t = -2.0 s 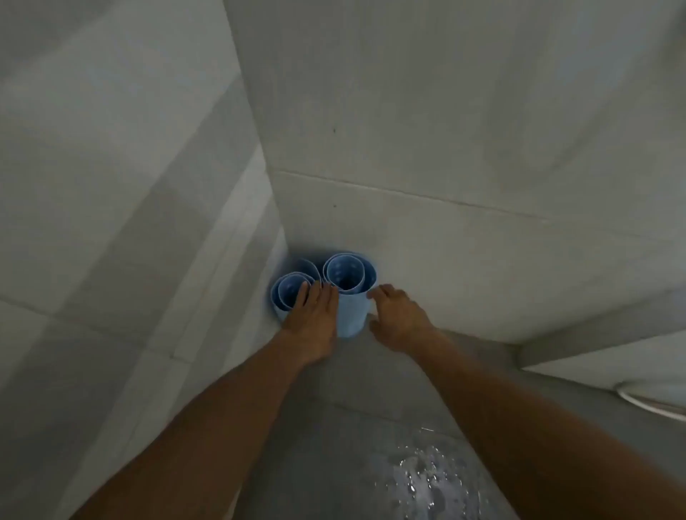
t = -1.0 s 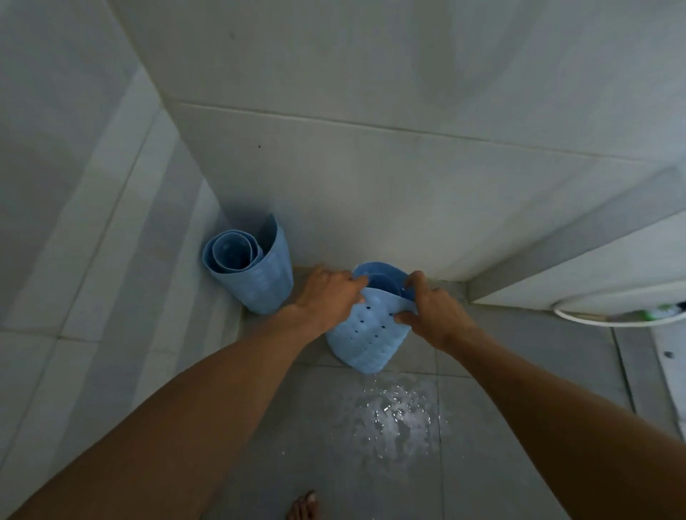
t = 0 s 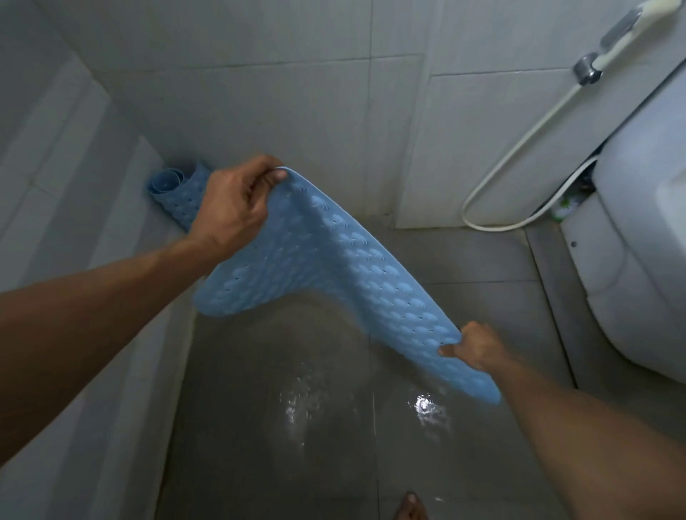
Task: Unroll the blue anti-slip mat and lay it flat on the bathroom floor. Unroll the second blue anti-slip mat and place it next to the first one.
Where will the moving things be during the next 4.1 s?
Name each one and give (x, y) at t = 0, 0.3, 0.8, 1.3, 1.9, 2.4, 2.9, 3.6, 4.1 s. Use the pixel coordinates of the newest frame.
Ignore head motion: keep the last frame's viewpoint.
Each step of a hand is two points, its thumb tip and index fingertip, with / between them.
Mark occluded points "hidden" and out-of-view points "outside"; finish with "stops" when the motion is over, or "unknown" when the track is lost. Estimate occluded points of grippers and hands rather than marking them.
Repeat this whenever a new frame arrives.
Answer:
blue anti-slip mat: (327, 263) (342, 332) (397, 386) (393, 346) (390, 342) stops
blue anti-slip mat: (182, 196) (182, 196) (182, 196) (182, 196) (182, 196) (182, 196) (182, 196) (182, 196) (208, 214)
left hand: (276, 169)/(280, 177) (251, 252)/(250, 261) (290, 334)/(288, 334) (304, 304)/(297, 297) (352, 341)/(338, 323) (352, 335)/(339, 317) (328, 331)/(309, 312) (171, 258)/(146, 234) (156, 207)/(153, 181)
right hand: (436, 350)/(454, 347) (474, 348)/(496, 357) (486, 355)/(486, 340) (443, 298)/(446, 284) (433, 341)/(443, 323) (432, 336)/(442, 318) (403, 318)/(407, 299) (238, 218)/(238, 192) (186, 194)/(175, 173)

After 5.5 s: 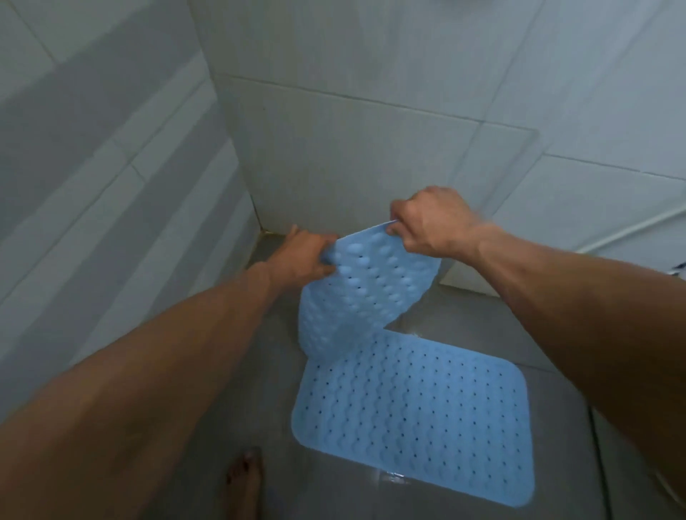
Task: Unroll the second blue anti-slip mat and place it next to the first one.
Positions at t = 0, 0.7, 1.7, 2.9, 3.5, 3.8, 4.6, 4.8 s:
blue anti-slip mat: (416, 407) (416, 407) (416, 407) (416, 407) (415, 387) (416, 378) stops
blue anti-slip mat: (359, 287) (492, 376) outside outside outside outside (394, 503) (393, 501)
left hand: (334, 263)/(334, 245) (359, 409)/(340, 398) (347, 465)/(339, 445) (354, 495)/(353, 461) (368, 426)/(360, 400) (370, 418)/(360, 392) (371, 432)/(363, 403) (367, 426)/(364, 402)
right hand: (392, 223)/(403, 220) (647, 351)/(663, 339) (512, 499)/(506, 483) (454, 516)/(460, 487) (445, 454)/(455, 433) (448, 448)/(455, 427) (454, 462)/(459, 436) (454, 460)/(459, 434)

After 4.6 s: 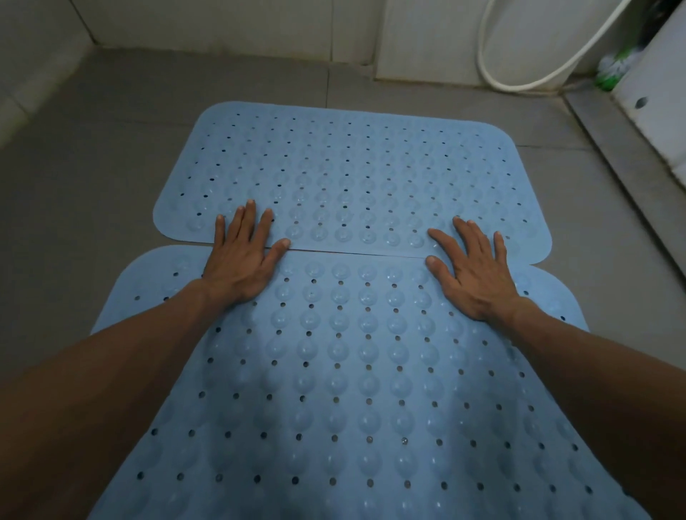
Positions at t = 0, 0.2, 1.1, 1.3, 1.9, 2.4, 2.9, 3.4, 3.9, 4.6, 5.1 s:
blue anti-slip mat: (354, 375) (353, 375) (342, 384) stops
left hand: (284, 241)/(267, 207) (277, 236)/(269, 207) (285, 208)/(271, 180) (285, 207)/(271, 180) (285, 206)/(272, 183) (250, 100)/(234, 91) (256, 115)/(240, 100) (258, 118)/(241, 96) (265, 111)/(243, 98) (414, 133)/(395, 110) (415, 136)/(393, 114)
right hand: (434, 258)/(436, 229) (433, 257)/(436, 228) (362, 212)/(369, 184) (362, 211)/(369, 185) (361, 211)/(372, 188) (269, 104)/(285, 98) (279, 111)/(297, 105) (278, 118)/(296, 111) (297, 108)/(307, 104) (445, 137)/(454, 126) (442, 142)/(455, 124)

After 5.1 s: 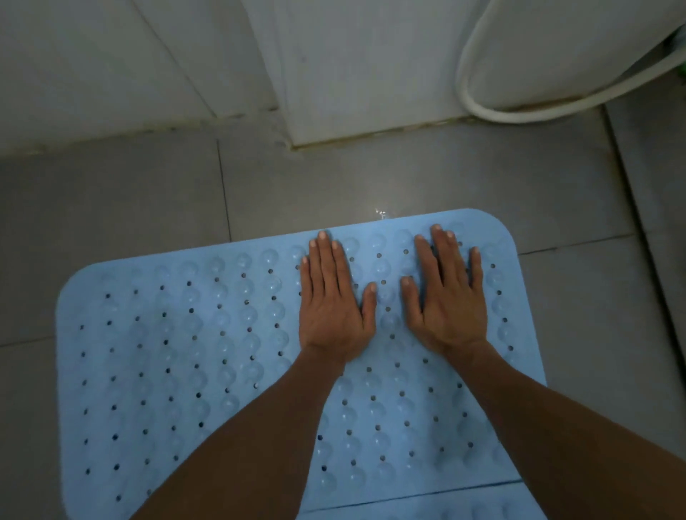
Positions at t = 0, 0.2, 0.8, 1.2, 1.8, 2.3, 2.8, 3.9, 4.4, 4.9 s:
left hand: (368, 283)/(331, 243) (365, 282)/(331, 244) (212, 370)/(193, 334) (157, 398)/(126, 366) (161, 396)/(126, 364) (255, 408)/(225, 368) (376, 374)/(344, 335) (383, 386)/(349, 340) outside/(139, 507) outside
right hand: (410, 279)/(428, 237) (408, 279)/(426, 236) (304, 349)/(329, 298) (192, 405)/(210, 355) (192, 402)/(209, 355) (324, 414)/(339, 362) (425, 365)/(446, 323) (422, 369)/(441, 324) (298, 500)/(321, 446) outside

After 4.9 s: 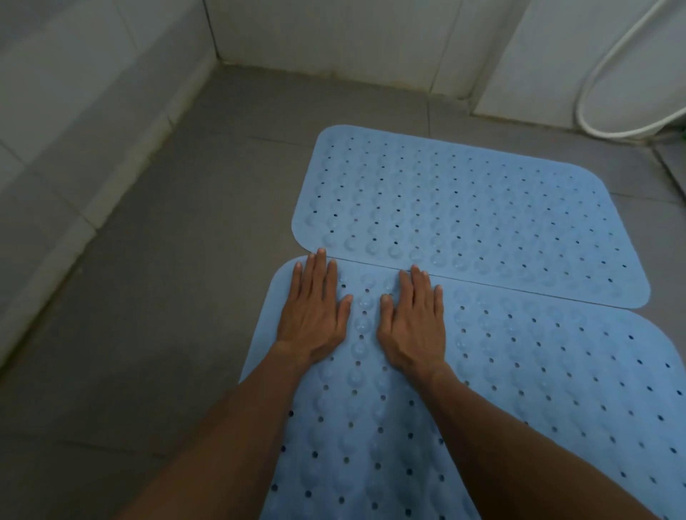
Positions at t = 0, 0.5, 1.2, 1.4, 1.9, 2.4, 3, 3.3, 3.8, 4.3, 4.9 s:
left hand: (347, 295)/(328, 258) (352, 298)/(331, 260) (431, 317)/(399, 272) (542, 325)/(504, 279) (561, 334)/(529, 292) (560, 334)/(524, 293) (560, 424)/(526, 372) (555, 425)/(516, 372) (550, 433)/(506, 376) (343, 393)/(305, 350) (350, 396)/(319, 347)
right hand: (388, 297)/(407, 271) (384, 300)/(404, 275) (477, 316)/(481, 287) (577, 333)/(581, 309) (594, 333)/(595, 312) (589, 332)/(592, 308) (590, 429)/(602, 391) (583, 429)/(592, 392) (592, 435)/(607, 405) (395, 407)/(412, 367) (378, 401)/(400, 365)

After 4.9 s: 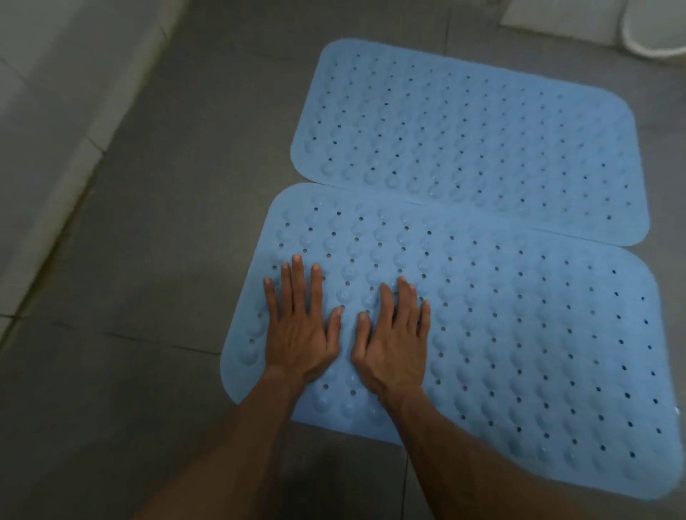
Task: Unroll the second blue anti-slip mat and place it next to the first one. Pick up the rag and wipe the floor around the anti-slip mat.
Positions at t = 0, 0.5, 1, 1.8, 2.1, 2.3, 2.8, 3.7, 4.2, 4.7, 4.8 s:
left hand: (338, 309)/(312, 266) (352, 329)/(323, 296) (406, 269)/(366, 278) unknown
right hand: (363, 314)/(387, 286) (377, 309)/(391, 285) (505, 266)/(501, 252) unknown

